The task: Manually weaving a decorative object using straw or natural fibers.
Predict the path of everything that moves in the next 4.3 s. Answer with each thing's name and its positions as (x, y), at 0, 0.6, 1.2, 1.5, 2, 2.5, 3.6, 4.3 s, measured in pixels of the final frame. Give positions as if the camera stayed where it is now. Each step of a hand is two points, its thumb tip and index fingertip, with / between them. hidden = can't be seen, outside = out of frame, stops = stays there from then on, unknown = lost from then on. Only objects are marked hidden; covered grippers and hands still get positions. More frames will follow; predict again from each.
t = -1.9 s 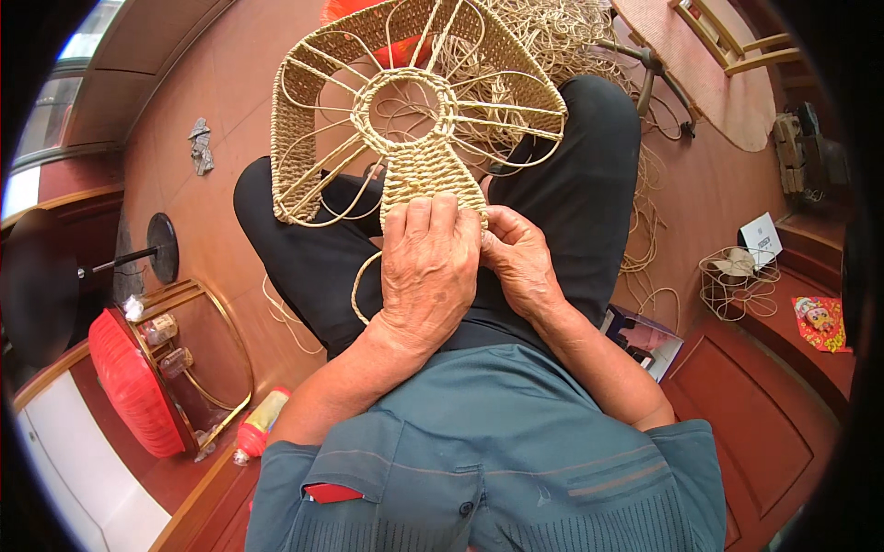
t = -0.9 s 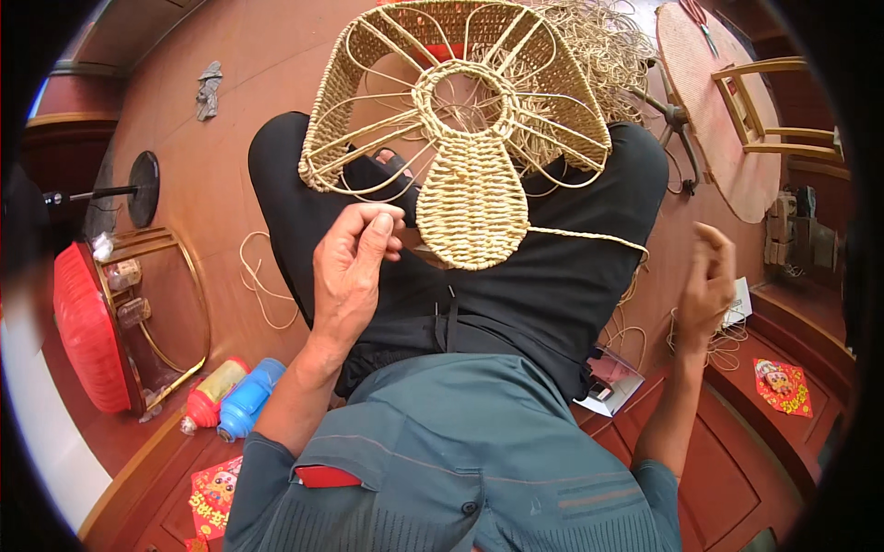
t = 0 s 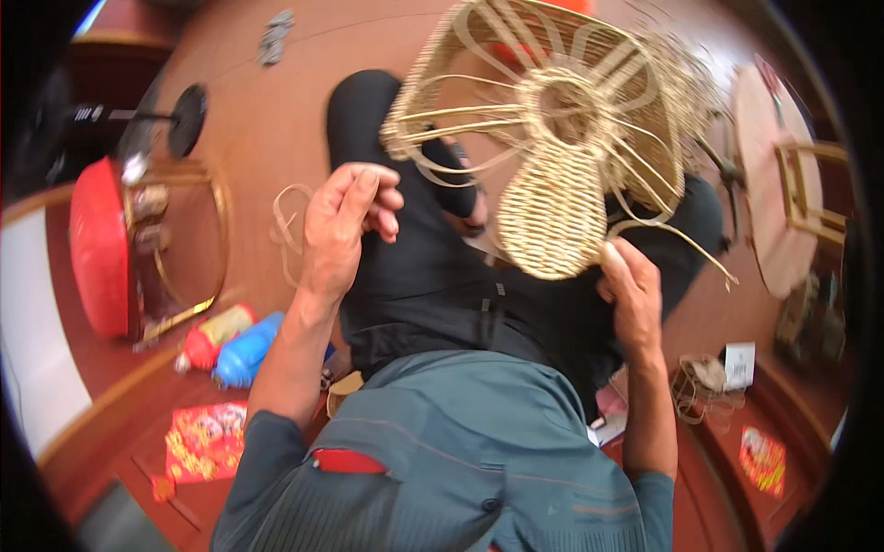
woven straw basket frame: (566, 113) (592, 118) (598, 122) (606, 128) (563, 119) stops
red-handled scissors: hidden (418, 254) (406, 259) (400, 263) (400, 245) (400, 184) (517, 227) (518, 200)
short straw cord: (658, 225) (694, 235) (691, 237) (702, 247) (665, 232) (637, 212) (617, 203) (616, 203)
left hand: (366, 174)/(392, 181) (378, 254)/(384, 254) (431, 264)/(429, 268) (412, 278)/(409, 281) (382, 224)/(386, 224) (376, 177)/(386, 152) (462, 215)/(483, 199) (469, 175)/(491, 161)
right hand: (604, 249)/(591, 262) (628, 244)/(628, 267) (640, 256)/(642, 288) (634, 268)/(637, 293) (586, 271)/(581, 274) (576, 260)/(564, 247) (561, 260)/(554, 228) (559, 260)/(552, 228)

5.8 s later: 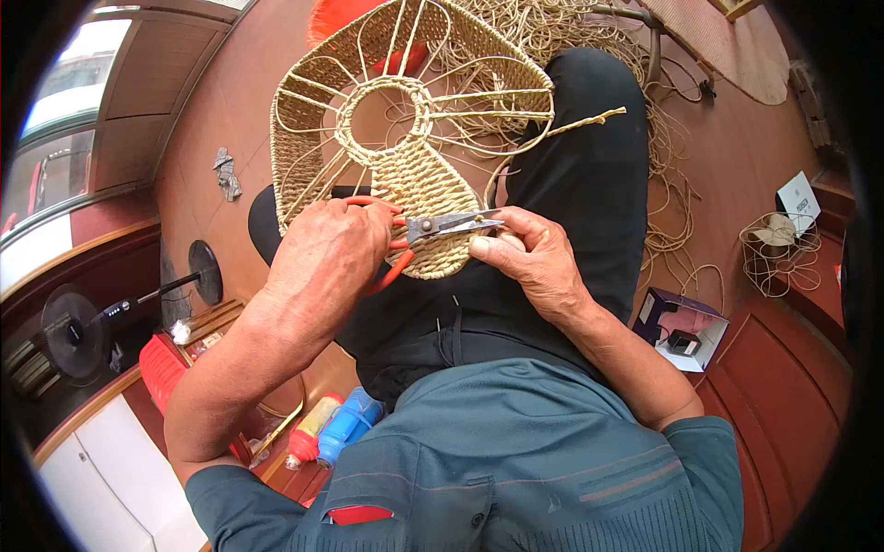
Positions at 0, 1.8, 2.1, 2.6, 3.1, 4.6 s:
red-handled scissors: (417, 229) (452, 212) (456, 214) (300, 218) (367, 293) hidden
short straw cord: (539, 139) (551, 121) (554, 123) (545, 126) (383, 240) hidden
left hand: (376, 249)/(372, 227) (375, 247)/(368, 235) (410, 243)/(366, 245) (335, 249)/(342, 204) (395, 310)/(405, 271) (324, 223)/(329, 224)
right hand: (476, 247)/(467, 228) (500, 207)/(506, 200) (503, 206)/(506, 198) (556, 149)/(528, 156) (401, 244)/(388, 269) (480, 168)/(437, 144)

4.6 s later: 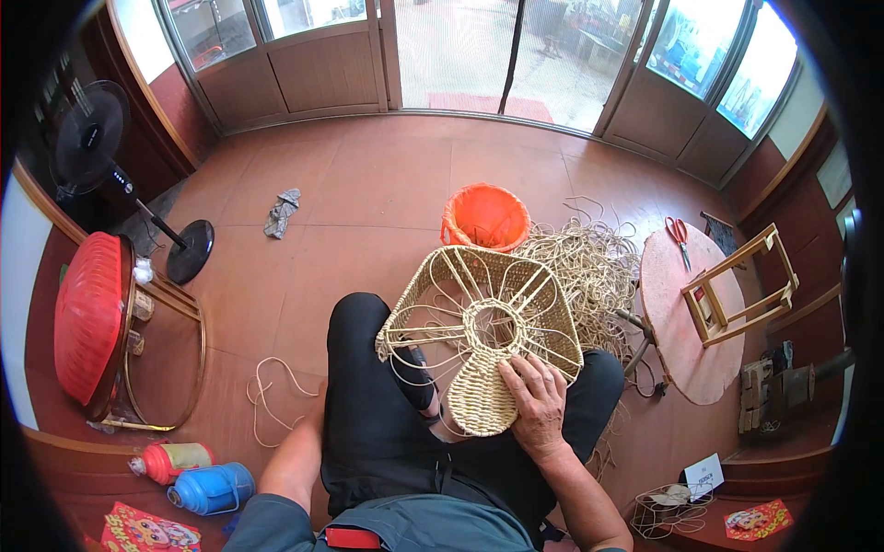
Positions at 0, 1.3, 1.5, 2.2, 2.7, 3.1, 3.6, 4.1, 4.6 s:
woven straw basket frame: (492, 328) (481, 344) (475, 337) (470, 352) (460, 348) (432, 334) (426, 334) (482, 352) (482, 352)
long straw cord: hidden hidden hidden hidden hidden hidden (545, 414) (604, 402) (582, 444)
left hand: (335, 334)/(334, 337) (411, 318)/(411, 318) (413, 300)/(413, 301) (427, 283)/(423, 285) (398, 265)/(402, 267) (352, 240)/(362, 246) (350, 253)/(356, 257) (493, 342)/(496, 340) (550, 449)/(551, 446)
right hand: (514, 391)/(506, 365) (519, 290)/(522, 293) (572, 277)/(558, 281) (563, 319)/(559, 327) (602, 317)/(587, 312) (587, 430)/(586, 427) (540, 413)/(543, 409) (604, 407)/(602, 402) (620, 433)/(614, 421)

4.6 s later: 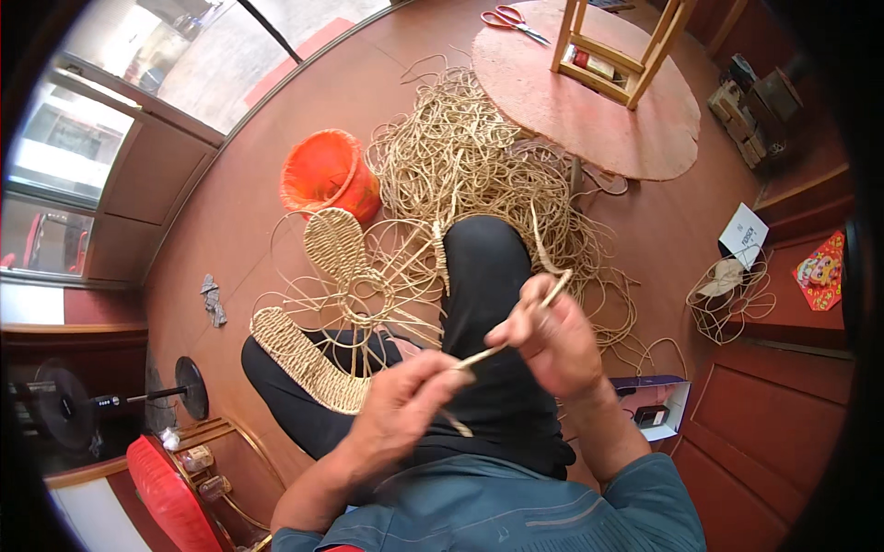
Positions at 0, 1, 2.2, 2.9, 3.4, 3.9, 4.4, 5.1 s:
long straw cord: (495, 349) (427, 336) (318, 362) (318, 410) (336, 385) (303, 418) (307, 461) (322, 431)
left hand: (457, 376)/(466, 367) (226, 378)/(237, 363) (213, 441)/(218, 445) (365, 404)/(374, 376) (314, 420)/(331, 414) (267, 431)/(267, 432) (342, 378)/(354, 359) (363, 292)/(360, 295)
right hand: (539, 306)/(522, 295) (484, 268)/(471, 279) (547, 176)/(531, 179) (375, 304)/(370, 315) (376, 314)/(372, 329) (367, 333)/(366, 340) (356, 412)/(356, 416) (373, 283)/(373, 279)

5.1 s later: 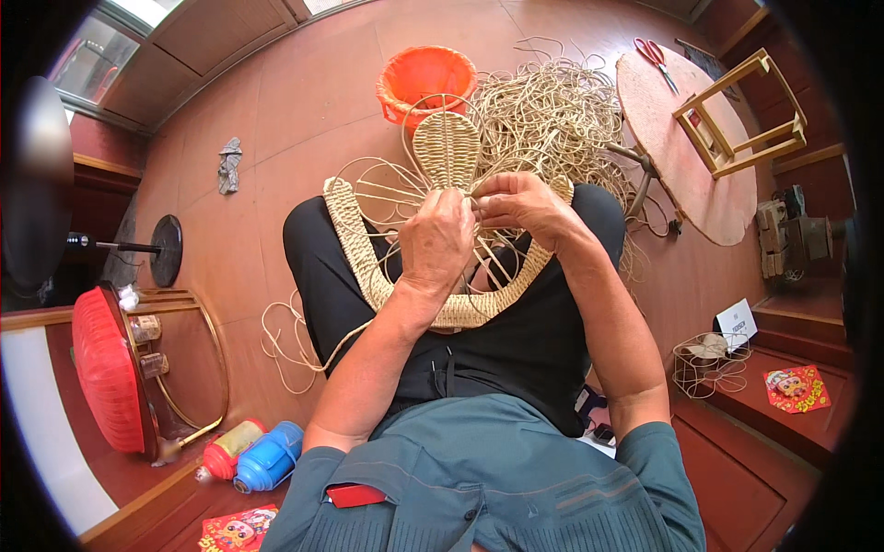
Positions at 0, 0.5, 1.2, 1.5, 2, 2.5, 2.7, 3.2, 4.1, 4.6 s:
long straw cord: (351, 334) (357, 307) (358, 302) (356, 303) (349, 288) (352, 249) (354, 247) (364, 227) (354, 180) (357, 184)
left hand: (467, 203)/(459, 206) (478, 200)/(479, 184) (467, 192)/(459, 186) (464, 193)/(457, 188) (466, 206)/(462, 199) (459, 176)/(454, 171) (457, 162)/(456, 150) (456, 218)/(439, 181) (457, 237)/(455, 239) (448, 247)/(455, 259)
right hand: (481, 201)/(473, 197) (480, 201)/(479, 198) (474, 186)/(473, 187) (472, 184)/(472, 182) (468, 186)/(472, 182) (461, 183)/(469, 181) (460, 186)/(466, 186) (464, 187)/(464, 194) (468, 197)/(472, 206) (471, 210)/(471, 186)

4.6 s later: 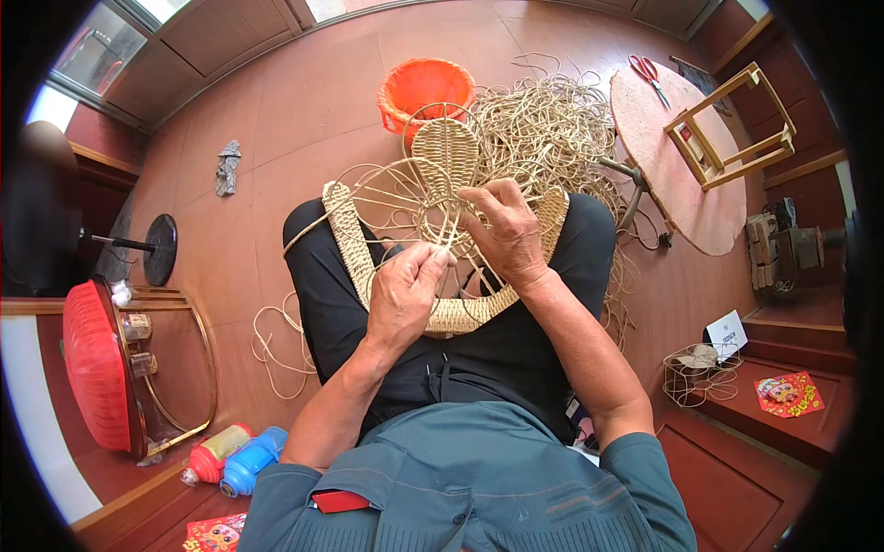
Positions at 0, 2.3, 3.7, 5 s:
long straw cord: (356, 188) (327, 254) (359, 229) (318, 313)
left hand: (442, 251)/(449, 264) (137, 368)/(131, 362) (460, 201)/(465, 205) (197, 407)/(189, 401)
right hand: (465, 217)/(466, 193) (457, 203)/(455, 191) (480, 220)/(463, 201) (456, 195)/(468, 194)

